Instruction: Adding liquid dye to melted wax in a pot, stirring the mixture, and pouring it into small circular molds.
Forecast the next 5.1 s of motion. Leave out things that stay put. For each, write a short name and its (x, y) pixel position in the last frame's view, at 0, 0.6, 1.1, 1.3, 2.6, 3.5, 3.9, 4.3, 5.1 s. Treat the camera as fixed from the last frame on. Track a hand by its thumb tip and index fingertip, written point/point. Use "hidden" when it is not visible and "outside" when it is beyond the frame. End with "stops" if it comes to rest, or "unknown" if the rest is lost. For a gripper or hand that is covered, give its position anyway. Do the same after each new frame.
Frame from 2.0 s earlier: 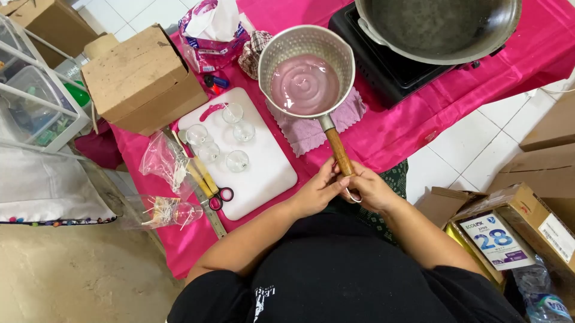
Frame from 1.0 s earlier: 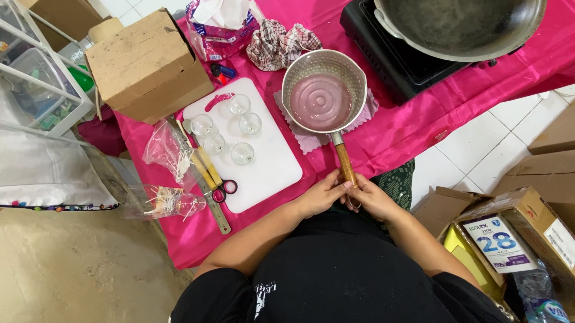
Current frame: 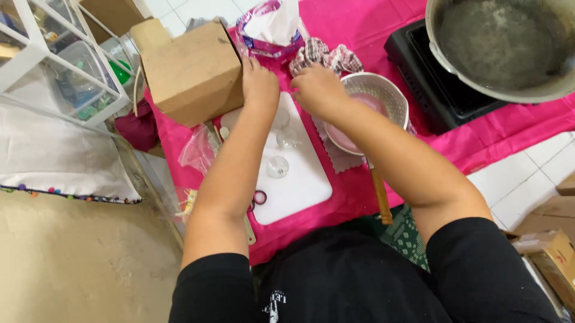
small red dye bottle: (280, 85) (297, 74) (348, 117) (373, 134) (374, 144) (379, 103) (375, 98) (375, 98) (380, 94)
small black bottle cap: (275, 77) (291, 68) (341, 108) (366, 128) (365, 137) (339, 126) stops
left hand: (273, 83)/(267, 79) (288, 75)/(284, 67) (345, 100)/(329, 107) (370, 130)/(369, 125) (367, 139)/(377, 131) (338, 130)/(337, 122) stops
right hand: (298, 91)/(299, 93) (293, 80)/(287, 62) (337, 118)/(339, 111) (356, 137)/(359, 121) (358, 148)/(366, 133) (392, 105)/(389, 102) (386, 91)/(387, 96) (385, 90)/(387, 95) (390, 87)/(392, 90)

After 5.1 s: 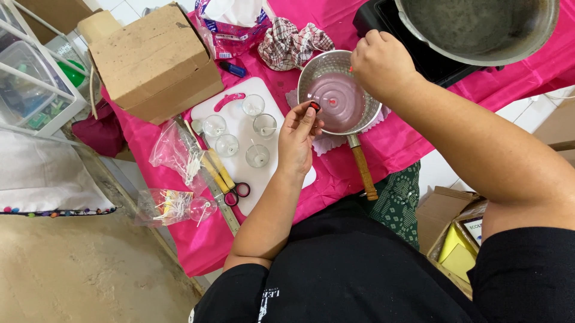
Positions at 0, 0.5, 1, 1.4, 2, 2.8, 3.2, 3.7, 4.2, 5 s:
small red dye bottle: (354, 69) (355, 70) (356, 69) (362, 70) (352, 117) (355, 130) (373, 144) hidden hidden (312, 67)
small black bottle cap: (314, 107) (315, 107) (316, 108) (317, 107) (335, 111) (345, 128) hidden hidden hidden (308, 46)
left hand: (312, 111)/(311, 103) (313, 111)/(312, 104) (314, 112)/(313, 105) (315, 111)/(313, 103) (340, 115)/(336, 98) (354, 128)/(357, 122) (361, 146)/(385, 144) (223, 66)/(230, 66) (236, 62)/(236, 66) (310, 56)/(318, 35)
right hand: (363, 60)/(365, 64) (366, 62)/(367, 66) (369, 60)/(369, 64) (373, 74)/(378, 71) (344, 128)/(348, 113) (356, 132)/(348, 122) (363, 114)/(371, 141) (386, 119)/(360, 112) (394, 118)/(367, 107) (354, 104)/(358, 76)

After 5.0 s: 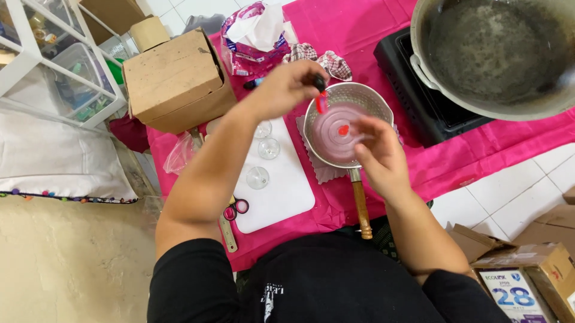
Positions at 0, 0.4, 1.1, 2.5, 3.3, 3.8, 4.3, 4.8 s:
small red dye bottle: (321, 102) (355, 133) (306, 94) (254, 92) stops
small black bottle cap: (319, 83) (342, 121) (298, 85) (252, 86) stops
metal stirring spoon with yellow handle: (223, 177) (223, 177) (223, 177) (223, 177) (216, 177) (268, 193) (374, 141) (375, 142)
left hand: (318, 93)/(327, 75) (345, 122)/(349, 115) (296, 90)/(305, 84) (235, 205)/(234, 204) (223, 199)/(222, 193) (240, 194)/(234, 189) (362, 245)/(376, 224) (359, 246)/(370, 224)
right hand: (356, 146)/(364, 118) (344, 138)/(355, 122) (346, 137)/(372, 89) (249, 207)/(249, 207) (234, 209)/(229, 199) (294, 204)/(288, 202) (386, 151)/(386, 145) (396, 148)/(393, 144)

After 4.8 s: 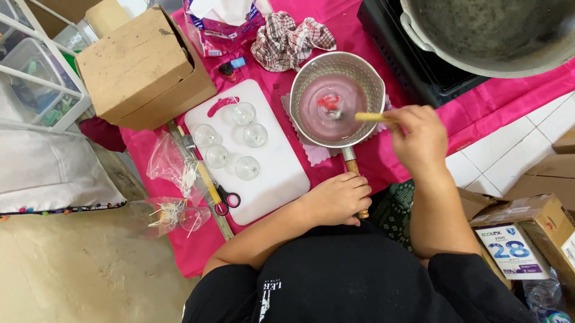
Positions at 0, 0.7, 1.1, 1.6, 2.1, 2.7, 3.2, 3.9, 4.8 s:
metal stirring spoon with yellow handle: (365, 117) (371, 108) (362, 104) (358, 118) (378, 102) (376, 111) (364, 120) (373, 110) (373, 111)
left hand: (357, 225)/(366, 201) (315, 208)/(311, 188) (294, 193)/(292, 174) (294, 187)/(288, 175) (298, 191)/(291, 178) (294, 192)/(288, 179) (295, 198)/(285, 178) (298, 203)/(291, 184) (299, 204)/(291, 184)
right hand: (387, 121)/(385, 117) (391, 110)/(389, 108) (383, 110)/(381, 109) (382, 118)/(381, 116) (401, 106)/(397, 101) (399, 113)/(397, 109) (389, 120)/(386, 117) (391, 113)/(390, 110) (396, 111)/(394, 108)

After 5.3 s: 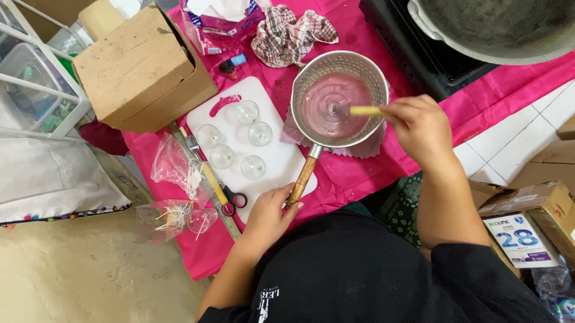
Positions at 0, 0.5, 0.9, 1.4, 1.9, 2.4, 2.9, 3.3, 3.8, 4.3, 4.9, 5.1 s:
small red dye bottle: (230, 74) (230, 74) (230, 74) (230, 74) (230, 74) (266, 84) (313, 97) (363, 110) (370, 98) (378, 88) (363, 85) (359, 83)
small black bottle cap: (226, 66) (226, 66) (226, 66) (226, 66) (226, 66) (263, 78) (309, 93) (358, 108) (359, 94) (361, 81) (318, 81) (320, 91)
metal stirring spoon with yellow handle: (363, 110) (380, 107) (367, 102) (360, 122) (342, 135) (344, 133) (349, 138) stops
left hand: (301, 205)/(294, 185) (296, 204)/(294, 189) (304, 198)/(306, 188) (301, 193)/(305, 189) (260, 154)/(258, 148) (233, 66)/(235, 66) (237, 53)/(239, 58) (356, 111)/(364, 106) (367, 87)/(351, 88) (382, 106)/(371, 62) (326, 85)/(318, 75) (325, 98)/(317, 88)
right hand: (386, 114)/(384, 110) (405, 106)/(402, 104) (390, 106)/(387, 104) (384, 121)/(380, 117) (363, 157)/(354, 157) (376, 162)/(354, 151) (369, 154)/(365, 140) (360, 116)/(352, 100) (357, 96)/(357, 89) (362, 95)/(370, 79) (367, 86)/(366, 76) (361, 78)/(367, 76)

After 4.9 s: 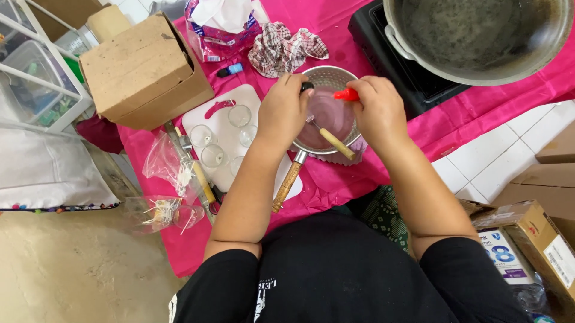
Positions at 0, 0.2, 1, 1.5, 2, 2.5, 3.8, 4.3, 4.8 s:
small red dye bottle: (348, 94) (343, 92) (338, 84) (340, 83) (343, 86) (355, 96) (353, 134) (252, 70) hidden
small black bottle cap: (306, 87) (308, 98) (312, 99) (311, 99) (311, 98) (317, 97) (344, 131) hidden hidden
left hand: (312, 91)/(306, 81) (313, 104)/(306, 95) (315, 105)/(311, 95) (314, 106)/(308, 100) (314, 106)/(308, 96) (321, 106)/(321, 90) (346, 135)/(346, 123) (240, 77)/(246, 74) (228, 67)/(232, 60)
right hand: (351, 95)/(350, 86) (346, 87)/(350, 86) (347, 76)/(349, 78) (359, 76)/(354, 81) (353, 81)/(354, 79) (348, 105)/(350, 93) (366, 124)/(362, 111) (339, 125)/(345, 98) (351, 142)/(353, 119)

